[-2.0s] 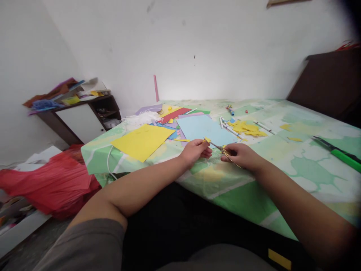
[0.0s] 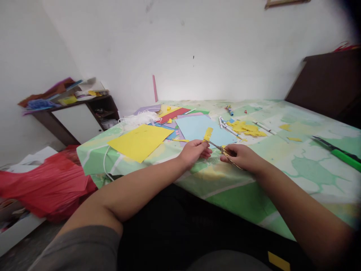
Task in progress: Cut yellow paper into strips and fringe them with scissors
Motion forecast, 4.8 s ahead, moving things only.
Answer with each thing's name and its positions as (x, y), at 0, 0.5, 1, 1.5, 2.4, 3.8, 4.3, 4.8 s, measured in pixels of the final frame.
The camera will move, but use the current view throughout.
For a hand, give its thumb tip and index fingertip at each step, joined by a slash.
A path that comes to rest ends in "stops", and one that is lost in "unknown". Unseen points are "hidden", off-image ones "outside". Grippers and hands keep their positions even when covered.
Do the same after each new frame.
short yellow paper strip: (208, 135) (212, 135) (213, 135) (210, 135) (212, 134) (210, 138) (211, 138) (208, 142)

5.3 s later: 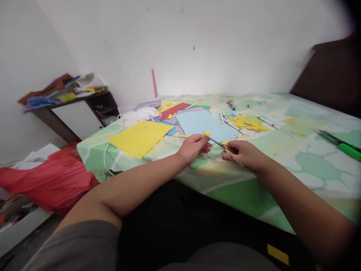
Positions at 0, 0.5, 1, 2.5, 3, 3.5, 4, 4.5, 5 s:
left hand: (210, 137)/(209, 142) (211, 139)/(211, 144) (212, 139)/(211, 143) (211, 141)/(210, 144) (212, 140)/(211, 143) (212, 140)/(211, 145) (215, 143)/(213, 147) (215, 143)/(214, 147) (209, 139)/(210, 140)

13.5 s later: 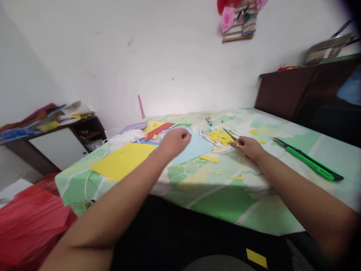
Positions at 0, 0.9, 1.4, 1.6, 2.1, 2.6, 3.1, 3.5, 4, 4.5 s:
gold-handled scissors: (235, 140) (235, 141) (223, 142) (214, 142) (185, 150) (196, 167) (200, 168) stops
long yellow paper strip: (209, 159) (211, 155) (202, 135) (196, 138) (170, 158) (169, 162) (178, 167) (175, 166) (175, 168) (173, 175)
left hand: (192, 134)/(191, 135) (208, 154)/(213, 149) (203, 135)/(201, 137) (200, 137)/(194, 141) (180, 150)/(179, 154) (173, 155)/(178, 159) (182, 162)/(187, 167) (181, 164)/(185, 170) (182, 166)/(185, 170) (185, 167)/(186, 171)
right hand: (231, 144)/(239, 147) (230, 145)/(240, 147) (218, 148)/(229, 150) (208, 150)/(218, 151) (180, 159)/(193, 159) (190, 181)/(205, 178) (192, 180)/(207, 180) (191, 181)/(206, 181) (193, 182)/(211, 184) (195, 181)/(214, 184)

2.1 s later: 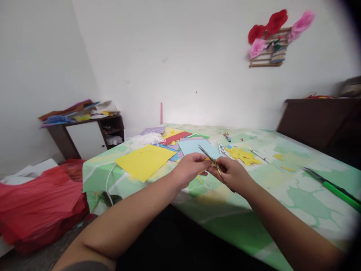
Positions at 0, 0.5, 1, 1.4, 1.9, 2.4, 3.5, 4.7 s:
gold-handled scissors: (214, 163) (228, 182) (231, 185) (231, 186) (233, 187) (233, 187) (234, 191) (243, 184)
long yellow paper strip: (205, 167) (211, 171) (216, 178) (215, 177) (217, 179) (213, 185) (214, 186) (223, 179)
left hand: (214, 162)/(211, 165) (210, 165)/(213, 170) (219, 174)/(221, 180) (219, 176)/(220, 183) (221, 178)/(222, 183) (224, 180)/(223, 184) (224, 181)/(225, 185) (240, 171)/(232, 175)
right hand: (209, 171)/(222, 174) (222, 195)/(237, 197) (223, 195)/(238, 199) (222, 196)/(238, 200) (225, 197)/(244, 204) (225, 197)/(247, 205) (225, 204)/(244, 208) (233, 193)/(253, 199)

